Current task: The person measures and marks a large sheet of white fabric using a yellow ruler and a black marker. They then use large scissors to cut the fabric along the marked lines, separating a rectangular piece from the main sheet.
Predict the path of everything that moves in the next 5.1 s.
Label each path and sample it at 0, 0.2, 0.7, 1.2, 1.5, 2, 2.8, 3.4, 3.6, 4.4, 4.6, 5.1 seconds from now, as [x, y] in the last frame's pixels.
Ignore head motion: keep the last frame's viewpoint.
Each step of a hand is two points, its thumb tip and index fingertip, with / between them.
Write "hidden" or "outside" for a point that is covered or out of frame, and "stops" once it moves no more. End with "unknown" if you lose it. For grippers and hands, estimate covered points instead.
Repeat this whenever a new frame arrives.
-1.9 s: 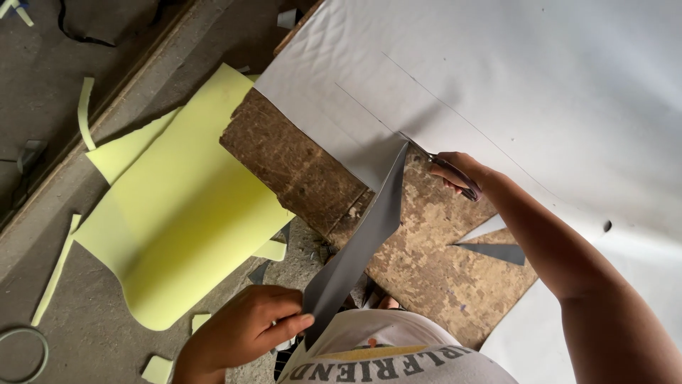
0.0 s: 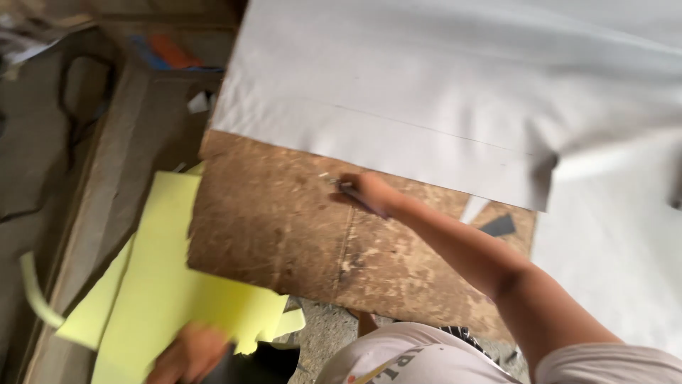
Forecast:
large dark-handled scissors: [350, 191] [532, 193] [584, 205] [599, 187] [602, 169] [594, 160] [546, 162] [523, 172] [511, 172] [487, 167] [481, 167] [451, 169]
white fabric strip with black reverse: hidden [345, 309] [526, 231] [502, 227] [461, 248] [460, 257] [458, 274] [440, 287] [436, 292] [423, 295] [423, 296] hidden
white fabric strip with black reverse: [389, 149] [389, 149] [366, 155] [360, 167] [370, 169] [373, 174] [371, 176] [364, 173] [363, 174] [366, 171] [370, 172] [391, 197]
right hand: [337, 195]/[339, 187] [517, 183]/[514, 184] [575, 199]/[571, 221] [592, 188]/[586, 203] [595, 173]/[597, 185] [590, 176]/[584, 174] [545, 174]/[541, 175] [516, 182]/[516, 183] [505, 184]/[503, 183] [478, 177]/[480, 179] [472, 178]/[477, 181] [445, 181]/[454, 183]

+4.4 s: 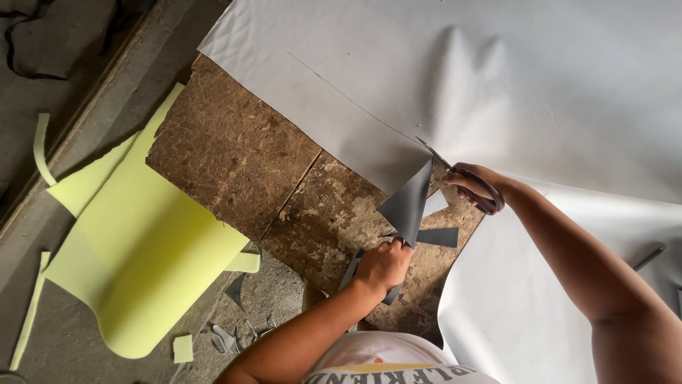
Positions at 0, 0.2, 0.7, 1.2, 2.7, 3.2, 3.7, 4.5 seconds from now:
large dark-handled scissors: [458, 173] [452, 171] [419, 160] [391, 151] [280, 63] [191, 28] [197, 200] outside
white fabric strip with black reverse: [357, 144] [359, 146] [361, 176] [323, 199] hidden hidden [157, 166] outside
left hand: [403, 257]/[403, 258] [402, 263]/[399, 268] [368, 278]/[359, 285] [318, 296]/[304, 306] unknown
right hand: [443, 179]/[449, 184] [437, 177]/[445, 184] [409, 169]/[417, 175] [380, 155]/[388, 164] [265, 69]/[279, 76] [163, 19]/[190, 38] [173, 236]/[187, 200] outside

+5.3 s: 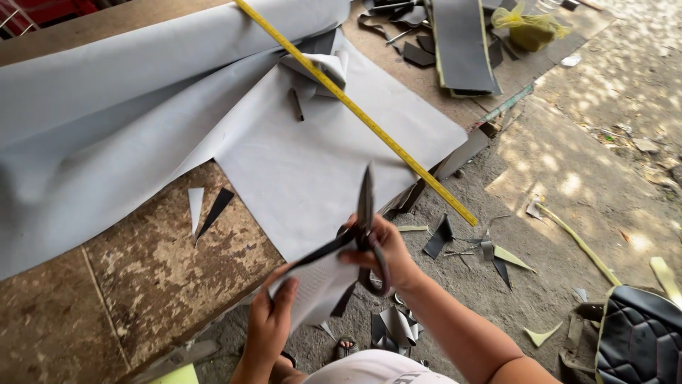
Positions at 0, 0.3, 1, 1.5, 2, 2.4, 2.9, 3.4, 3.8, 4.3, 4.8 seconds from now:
large dark-handled scissors: [367, 233] [382, 210] [334, 252] [331, 252] [329, 255] [293, 261] [186, 259] [116, 264] [91, 269] [78, 274] [80, 279]
white fabric strip with black reverse: [318, 283] [319, 254] [331, 291] [331, 297] [324, 300] [298, 299] [208, 307] [144, 306] [120, 312] [111, 324] [124, 323]
left hand: [292, 283]/[302, 274] [292, 273]/[293, 269] [297, 285]/[291, 277] [301, 286]/[296, 281] [294, 290]/[287, 283] [272, 291]/[267, 285] [204, 297]/[199, 293] [146, 297]/[140, 287] [117, 301]/[113, 293] [110, 308]/[104, 302] [117, 312]/[108, 303]
right hand: [344, 259]/[349, 230] [354, 234]/[364, 206] [338, 261]/[333, 237] [336, 255]/[334, 235] [328, 267]/[330, 240] [304, 262]/[294, 245] [197, 261]/[185, 244] [132, 270]/[114, 253] [90, 283]/[88, 259] [83, 285]/[74, 266] [93, 292]/[81, 276]

